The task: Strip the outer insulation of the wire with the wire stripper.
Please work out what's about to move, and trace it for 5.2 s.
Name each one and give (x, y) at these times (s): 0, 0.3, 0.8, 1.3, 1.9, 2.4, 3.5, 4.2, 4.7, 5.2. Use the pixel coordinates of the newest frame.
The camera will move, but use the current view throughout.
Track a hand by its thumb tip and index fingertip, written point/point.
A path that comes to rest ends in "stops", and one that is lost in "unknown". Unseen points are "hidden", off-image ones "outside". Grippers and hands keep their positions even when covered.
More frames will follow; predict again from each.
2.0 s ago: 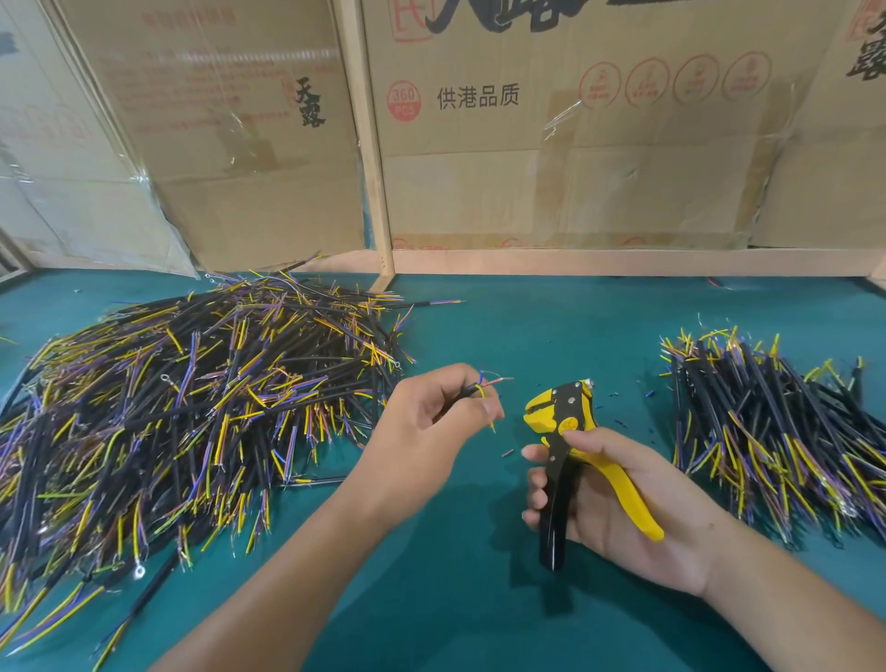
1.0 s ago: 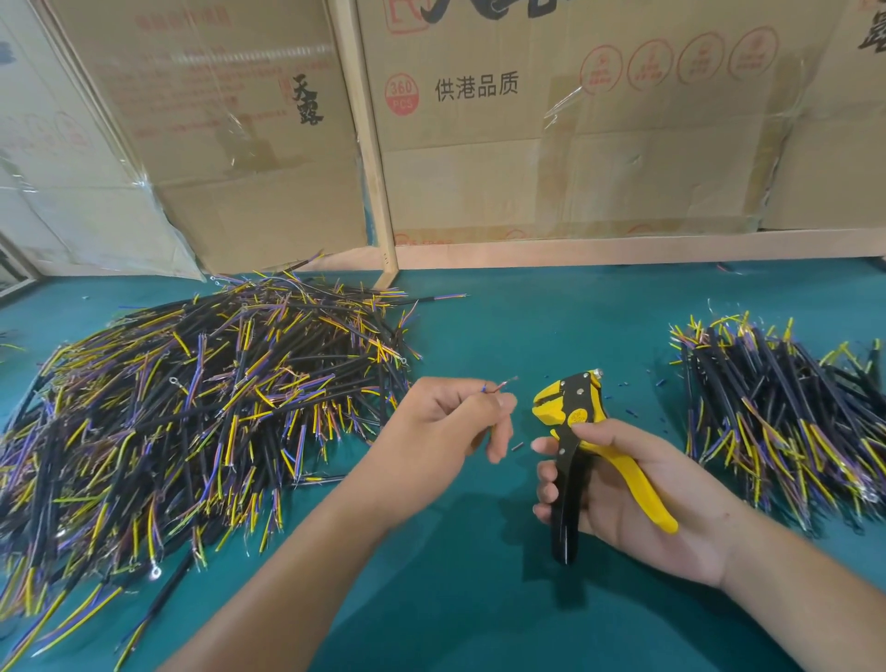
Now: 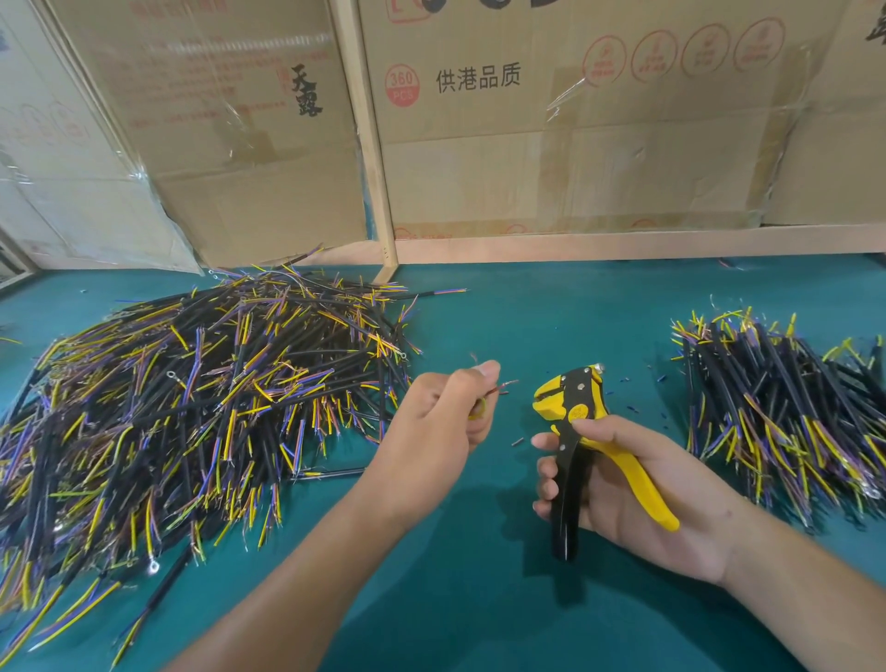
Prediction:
yellow and black wire stripper: (580, 428) (581, 424) (585, 452) (586, 458) (585, 462) (591, 462) (576, 456) (592, 443) (580, 446) (577, 447)
black cable with colored cores: (478, 402) (463, 395) (484, 400) (490, 397) (494, 401) (492, 401) (452, 413) (441, 381) (459, 370) (452, 403)
left hand: (491, 366)/(453, 421) (468, 362)/(440, 412) (474, 374)/(447, 417) (476, 370)/(445, 419) (476, 370)/(447, 416) (472, 367)/(453, 414) (465, 351)/(426, 419) (490, 367)/(455, 396) (475, 378)/(474, 385) (467, 356)/(455, 394)
right hand: (561, 429)/(526, 450) (569, 468)/(514, 432) (556, 507)/(530, 494) (552, 504)/(536, 498) (543, 501)/(537, 513) (532, 488)/(572, 526) (531, 478)/(562, 519) outside (552, 463)/(525, 477) (547, 468)/(519, 480)

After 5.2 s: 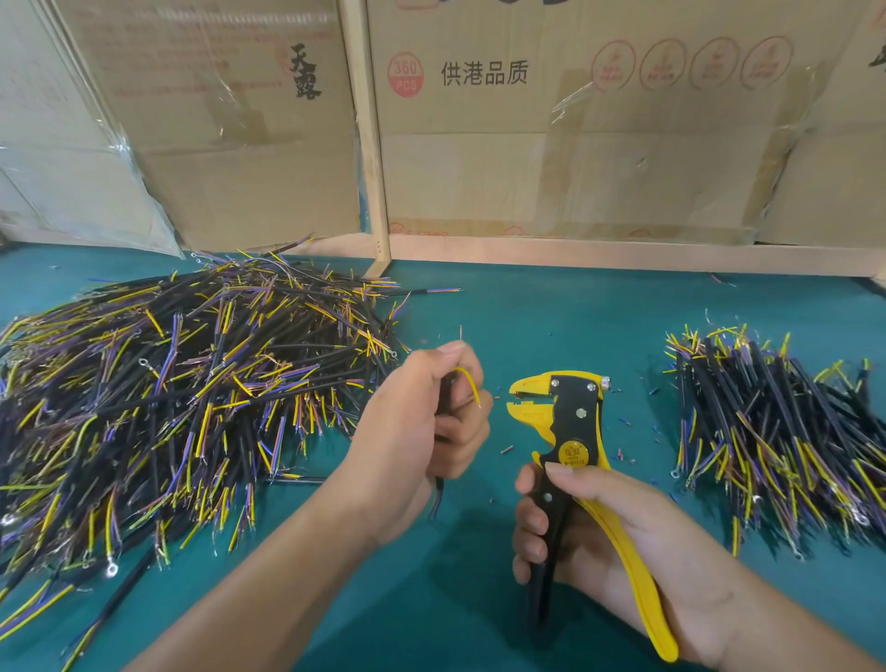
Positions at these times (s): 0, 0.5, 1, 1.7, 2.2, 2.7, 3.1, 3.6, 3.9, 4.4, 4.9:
yellow and black wire stripper: (573, 461) (571, 462) (571, 467) (583, 484) (591, 481) (588, 479) (588, 481) (589, 487) (590, 488) (596, 468) (715, 404)
black cable with colored cores: (444, 409) (449, 412) (475, 391) (470, 414) (474, 403) (472, 423) (483, 415) (481, 419) (479, 416) (479, 422) (385, 388)
left hand: (463, 360)/(448, 399) (458, 373)/(462, 409) (468, 377)/(461, 403) (484, 397)/(466, 398) (500, 410)/(488, 408) (493, 430)/(473, 440) (495, 440)/(485, 454) (489, 464)/(468, 464) (487, 468)/(466, 469) (472, 459)/(458, 459) (399, 422)/(380, 398)
right hand: (543, 484)/(510, 492) (537, 484)/(505, 493) (540, 491)/(506, 500) (542, 521)/(523, 525) (543, 509)/(532, 528) (545, 502)/(528, 524) (550, 506)/(524, 527) (547, 511)/(523, 538) (545, 512)/(538, 543) (556, 472)/(563, 515) (659, 387)/(652, 426)

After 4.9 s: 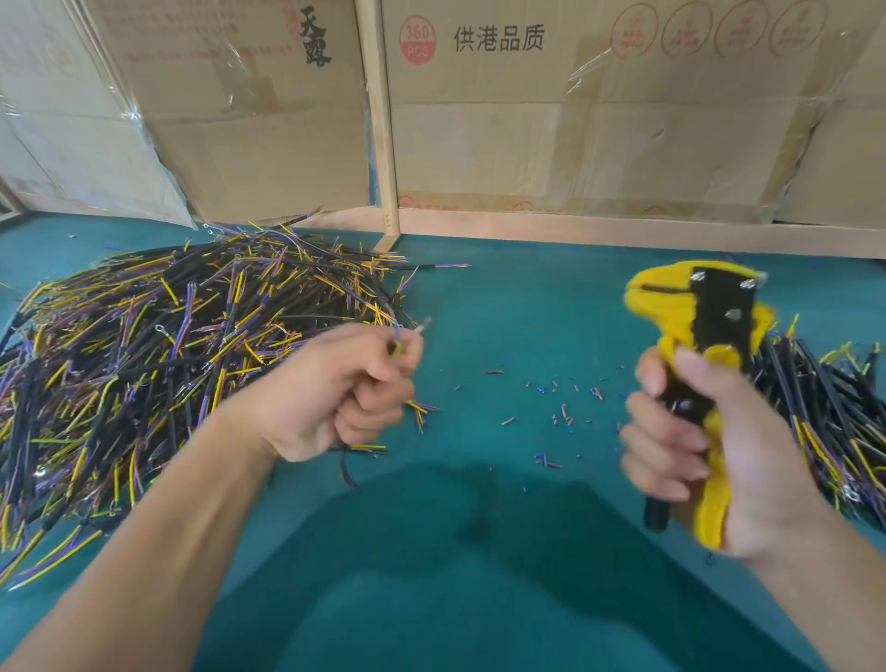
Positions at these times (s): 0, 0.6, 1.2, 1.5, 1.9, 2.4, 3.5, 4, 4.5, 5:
yellow and black wire stripper: (709, 377) (620, 411) (598, 424) (599, 425) (608, 417) (609, 418) hidden hidden hidden (594, 447)
black cable with colored cores: (389, 356) (426, 389) (421, 386) (444, 390) (467, 393) (473, 365) hidden hidden hidden (477, 394)
left hand: (402, 388)/(384, 365) (461, 339)/(470, 355) (454, 328)/(449, 315) (459, 341)/(491, 335) (480, 335)/(504, 325) (501, 376)/(479, 344) unknown
right hand: (654, 359)/(646, 398) (580, 421)/(538, 431) (564, 435)/(518, 446) (565, 435)/(518, 445) (573, 427)/(525, 436) (572, 430)/(525, 437) unknown

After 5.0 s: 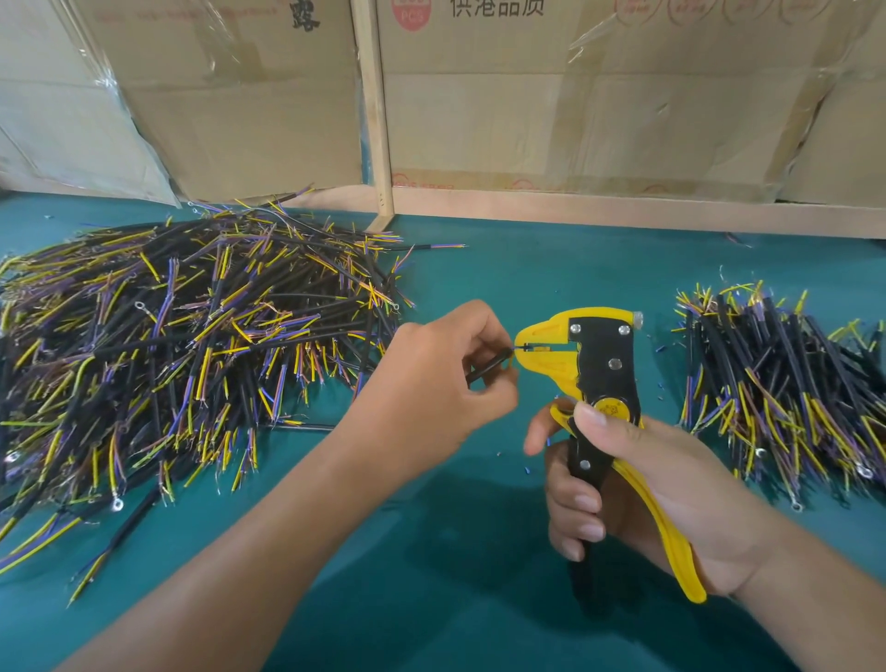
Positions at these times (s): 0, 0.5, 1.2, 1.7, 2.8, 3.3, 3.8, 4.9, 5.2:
yellow and black wire stripper: (608, 421) (615, 410) (610, 404) (618, 391) hidden hidden (618, 422) (665, 374) (629, 383)
black cable with colored cores: (479, 371) (477, 372) (475, 358) (480, 351) (494, 365) (500, 373) (502, 372) (464, 344) (522, 392)
left hand: (509, 375)/(505, 363) (507, 378)/(500, 366) (487, 361)/(468, 369) (489, 346)/(466, 359) (497, 357)/(477, 371) (498, 359)/(479, 372) (499, 359)/(482, 372) (471, 333)/(455, 345) (526, 383)/(500, 391)
right hand: (572, 417)/(523, 454) (580, 394)/(545, 448) (580, 393)/(541, 442) (577, 396)/(532, 415) unknown

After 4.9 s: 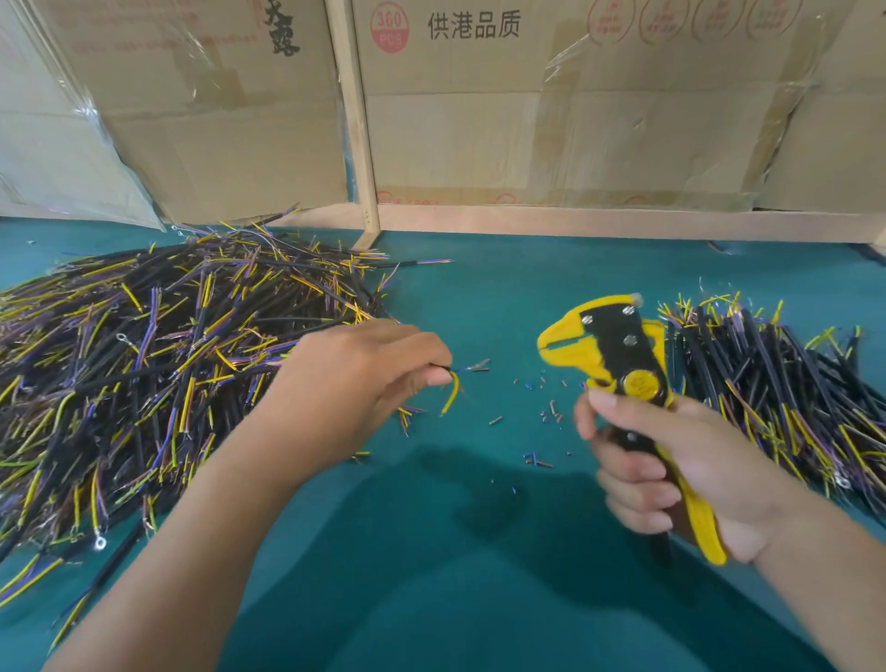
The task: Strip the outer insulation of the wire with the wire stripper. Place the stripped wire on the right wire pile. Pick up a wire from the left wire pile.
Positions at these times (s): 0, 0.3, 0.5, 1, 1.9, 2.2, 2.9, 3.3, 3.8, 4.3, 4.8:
yellow and black wire stripper: (641, 396) (607, 405) (605, 410) (610, 411) (609, 407) (605, 409) (600, 412) (612, 432) (595, 417) stops
black cable with colored cores: (446, 370) (504, 416) (526, 427) (533, 427) (503, 422) (503, 424) (507, 388) (723, 354) hidden hidden hidden
left hand: (451, 360)/(437, 370) (507, 408)/(483, 414) (530, 418)/(499, 424) (533, 418)/(503, 421) (526, 421)/(514, 429) (517, 417)/(506, 423) (557, 309)/(553, 325) (745, 268)/(714, 303) (356, 334)/(362, 338) (351, 400)/(356, 388) (331, 294)/(318, 295)
right hand: (588, 406)/(579, 437) (561, 418)/(544, 438) (550, 429)/(545, 449) (559, 430)/(561, 451) (568, 432)/(572, 457) (569, 435)/(576, 461) (568, 419)/(551, 430) (572, 412)/(595, 442) (561, 421)/(538, 435) (553, 419)/(531, 437) (557, 424)/(533, 440)

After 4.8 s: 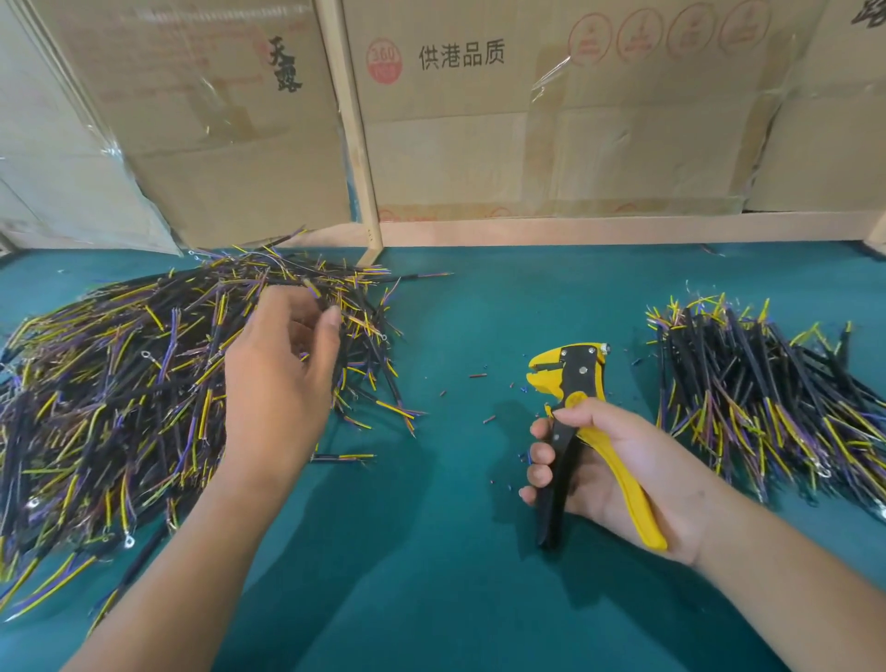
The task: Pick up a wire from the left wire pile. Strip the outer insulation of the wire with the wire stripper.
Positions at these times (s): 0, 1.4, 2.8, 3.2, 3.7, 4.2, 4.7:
black cable with colored cores: (316, 298) (432, 385) (406, 347) (421, 409) (434, 399) (429, 373) (426, 365)
left hand: (332, 308)/(320, 309) (414, 359)/(411, 341) (411, 346)/(414, 339) (437, 369)/(434, 368) (431, 357)/(454, 366) (434, 360)/(451, 357) (431, 358)/(439, 357)

